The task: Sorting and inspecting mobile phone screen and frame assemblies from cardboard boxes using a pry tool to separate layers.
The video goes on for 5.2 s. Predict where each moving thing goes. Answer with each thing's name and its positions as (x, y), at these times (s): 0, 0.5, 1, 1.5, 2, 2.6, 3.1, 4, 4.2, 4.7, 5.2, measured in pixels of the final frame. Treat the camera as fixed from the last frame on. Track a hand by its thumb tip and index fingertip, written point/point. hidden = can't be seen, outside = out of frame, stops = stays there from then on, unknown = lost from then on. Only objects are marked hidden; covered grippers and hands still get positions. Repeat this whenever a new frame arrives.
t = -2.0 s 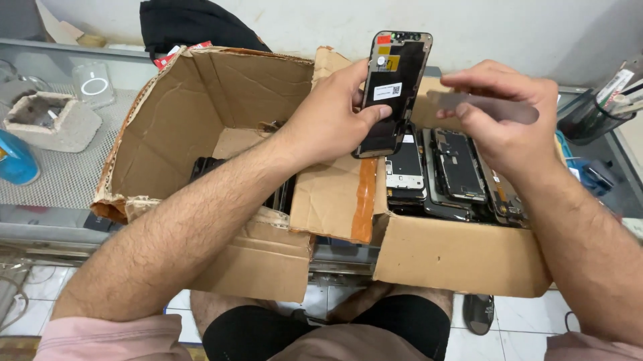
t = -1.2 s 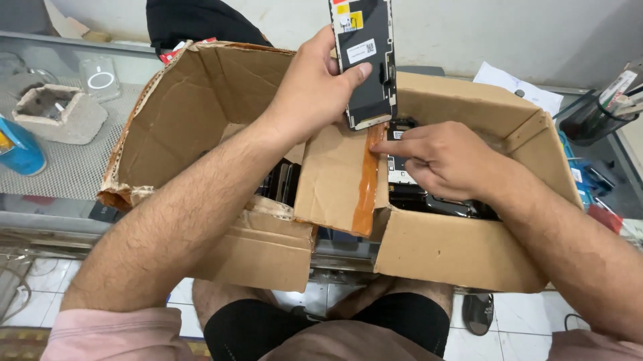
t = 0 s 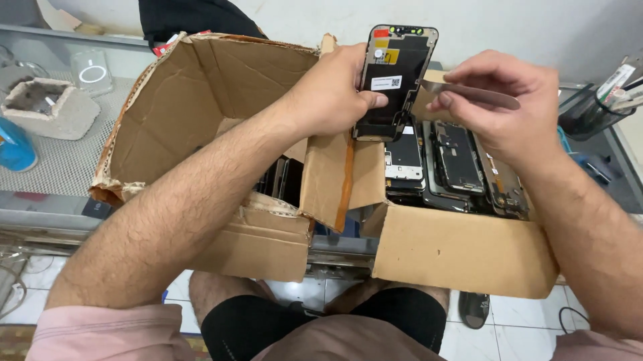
flat metal pry tool: (472, 94) (463, 85) (460, 86) (449, 89) (447, 81) (443, 83) (439, 83) (457, 81) (478, 77) (427, 116) (415, 123)
left hand: (387, 100)/(395, 68) (384, 102)/(390, 79) (383, 103)/(388, 77) (383, 103)/(392, 79) (383, 104)/(387, 79) (383, 103)/(386, 78) (382, 103)/(388, 77) (383, 103)/(384, 82) stops
right hand: (438, 98)/(450, 85) (432, 99)/(434, 89) (428, 97)/(430, 96) (423, 96)/(423, 99) (422, 97)/(421, 98) (423, 97)/(421, 100) (419, 97)/(415, 98) (429, 94)/(426, 90) (463, 98)/(450, 93) (427, 115)/(412, 97) (414, 120)/(407, 105)

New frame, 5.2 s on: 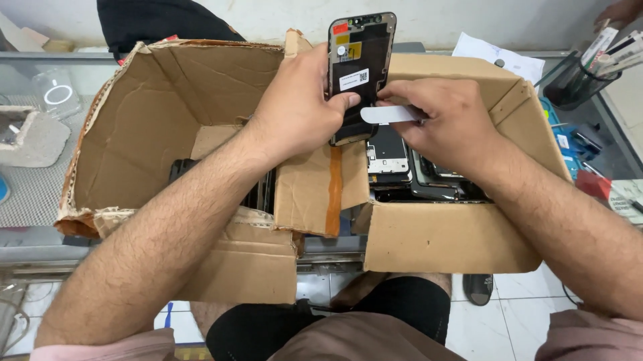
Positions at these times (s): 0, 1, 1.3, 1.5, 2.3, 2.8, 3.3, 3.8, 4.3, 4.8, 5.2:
flat metal pry tool: (392, 114) (459, 49) (471, 46) (480, 51) (468, 80) (480, 50) (478, 54) (449, 73) (467, 67) (466, 71) (460, 79)
tiny phone component: hidden (412, 76) (416, 76) (416, 85) (403, 94) (418, 81) (429, 92) (415, 93) (424, 89) (423, 90) (417, 88)
right hand: (390, 110)/(381, 96) (416, 77)/(420, 80) (422, 75)/(422, 79) (420, 91)/(421, 92) (408, 102)/(412, 87) (425, 80)/(419, 83) (426, 92)/(429, 88) (418, 87)/(410, 87) (423, 82)/(422, 81) (426, 85)/(422, 87) (419, 88)/(414, 67)

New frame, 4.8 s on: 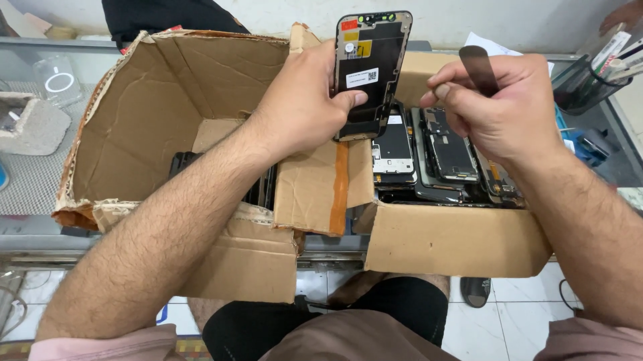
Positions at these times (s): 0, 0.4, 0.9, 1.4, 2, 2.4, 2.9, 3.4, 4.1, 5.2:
flat metal pry tool: (478, 71) (471, 80) (468, 92) (453, 102) (450, 104) (447, 116) (448, 127) (454, 130) (459, 134) (454, 137)
right hand: (436, 85)/(432, 86) (429, 88)/(424, 66) (428, 100)/(428, 89) (421, 110)/(421, 94) (417, 114)/(424, 98) (425, 132)/(433, 114) (422, 140)/(430, 122) (518, 126)/(503, 125) (471, 144)/(476, 132) (460, 153)/(458, 133)

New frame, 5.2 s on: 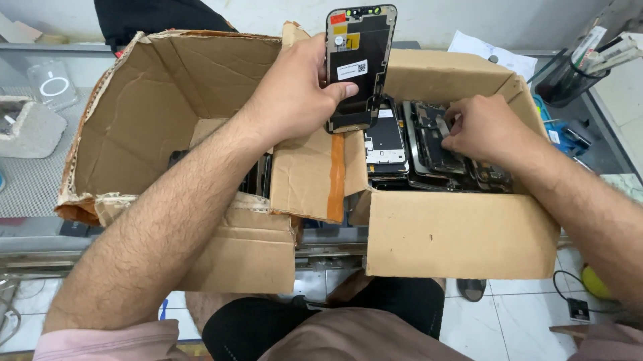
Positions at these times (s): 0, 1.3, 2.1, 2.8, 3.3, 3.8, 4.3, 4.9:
phone screen with red and yellow stickers: (359, 68) (363, 67) (359, 69) (346, 72) (372, 69) (428, 133) (428, 140) (442, 143)
flat metal pry tool: (443, 128) (435, 137) (493, 266) (566, 267) (589, 268) (574, 247) (574, 251) (581, 209)
left hand: (352, 87)/(351, 66) (350, 88)/(353, 64) (350, 89)/(353, 68) (355, 90)/(351, 66) (379, 89)/(382, 69) (432, 134)/(404, 105) (449, 178)/(439, 143) (231, 188)/(233, 198)
right hand: (450, 143)/(448, 124) (426, 128)/(430, 122) (473, 283)/(491, 288) unknown

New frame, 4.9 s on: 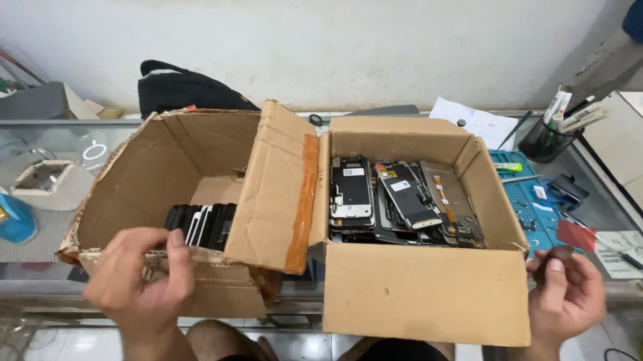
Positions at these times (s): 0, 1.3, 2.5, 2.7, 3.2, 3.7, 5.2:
flat metal pry tool: (553, 259) hidden (492, 244) (492, 244) (500, 245) hidden hidden
left hand: (182, 226)/(183, 235) (171, 238)/(180, 253) (172, 241)/(180, 255) (172, 243)/(181, 254) (169, 232)/(166, 250) (181, 201)/(171, 208) (228, 193)/(224, 190)
right hand: (557, 264)/(572, 258) (570, 312)/(574, 316) (491, 245)/(499, 241) (491, 247)/(499, 241) (490, 246)/(494, 234) (416, 239)/(415, 219) (394, 224)/(394, 215)

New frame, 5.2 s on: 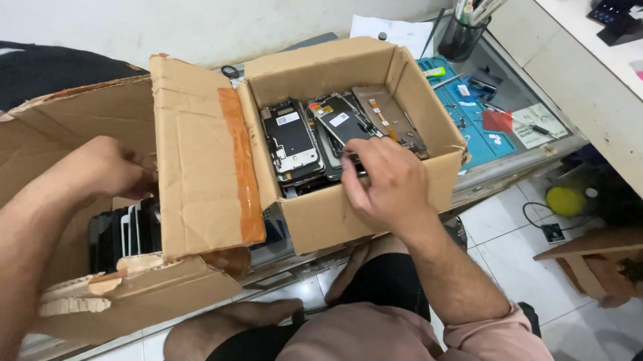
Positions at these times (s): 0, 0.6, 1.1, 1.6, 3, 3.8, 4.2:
flat metal pry tool: hidden hidden hidden (428, 126) (315, 193) (313, 199) (315, 200)
phone screen with black and silver backplate: hidden (18, 148) (320, 111) (346, 127) (263, 111) stops
left hand: (153, 185)/(146, 183) (27, 154)/(16, 145) (310, 155)/(304, 134) (332, 206)/(352, 184) (248, 112)/(255, 96) stops
right hand: (345, 160)/(342, 151) (349, 165)/(344, 155) (389, 139)/(384, 152) (378, 137)/(382, 136) (306, 188)/(271, 163) (299, 204)/(267, 173) (300, 204)/(270, 177)

